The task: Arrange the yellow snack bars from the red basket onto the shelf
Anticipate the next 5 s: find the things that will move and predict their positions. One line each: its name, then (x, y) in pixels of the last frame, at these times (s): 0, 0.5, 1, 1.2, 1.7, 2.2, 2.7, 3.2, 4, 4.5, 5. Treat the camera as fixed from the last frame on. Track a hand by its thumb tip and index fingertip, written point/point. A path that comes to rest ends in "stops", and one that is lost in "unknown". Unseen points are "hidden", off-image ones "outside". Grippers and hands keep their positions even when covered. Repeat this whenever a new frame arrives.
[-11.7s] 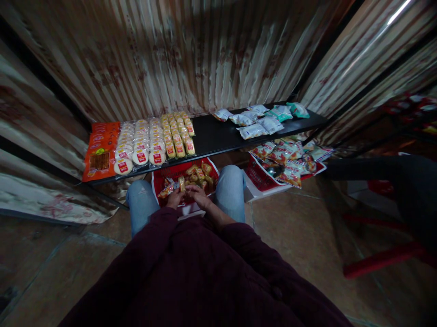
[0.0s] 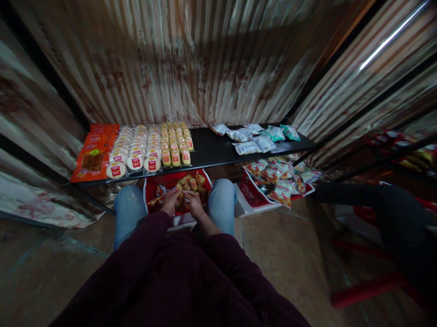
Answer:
yellow wrapped snack bar: (180, 192) (179, 191) (178, 192) (178, 195) (177, 193) (182, 191) (189, 191) (199, 186) (209, 170) (201, 152) (196, 150)
right hand: (184, 194)/(185, 193) (183, 196)/(184, 192) (185, 193)/(185, 190) (186, 193)/(185, 190) (184, 193)/(183, 191) (184, 194)/(182, 194) (191, 195)/(191, 190) (199, 190)/(200, 186) (210, 174)/(209, 171) (204, 160)/(203, 156) (199, 155)/(200, 151)

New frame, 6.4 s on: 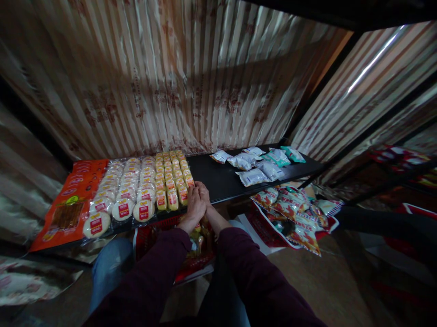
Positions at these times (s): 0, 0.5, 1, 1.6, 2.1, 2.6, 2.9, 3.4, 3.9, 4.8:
left hand: (209, 189)/(208, 180) (199, 194)/(198, 187) (199, 195)/(197, 187) (202, 202)/(201, 195) (201, 205)/(200, 198) (200, 202)/(198, 194) (203, 210)/(201, 200) (180, 244)/(183, 242) unknown
right hand: (196, 188)/(191, 184) (195, 190)/(192, 186) (194, 190)/(189, 183) (198, 195)/(194, 187) (197, 198)/(191, 189) (196, 196)/(190, 190) (197, 202)/(192, 195) (185, 246)/(184, 248) (184, 251)/(183, 248) unknown

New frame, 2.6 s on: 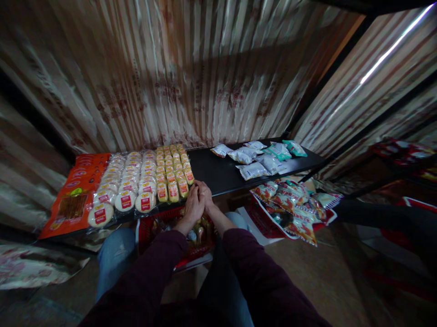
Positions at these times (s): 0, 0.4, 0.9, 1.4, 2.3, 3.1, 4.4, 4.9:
yellow wrapped snack bar: hidden hidden hidden hidden (177, 235) (175, 244) (172, 238) (169, 240)
left hand: (201, 195)/(199, 187) (203, 202)/(202, 193) (181, 234)/(184, 232) unknown
right hand: (197, 189)/(191, 183) (198, 195)/(193, 188) (186, 236)/(185, 238) (185, 241)/(185, 238) unknown

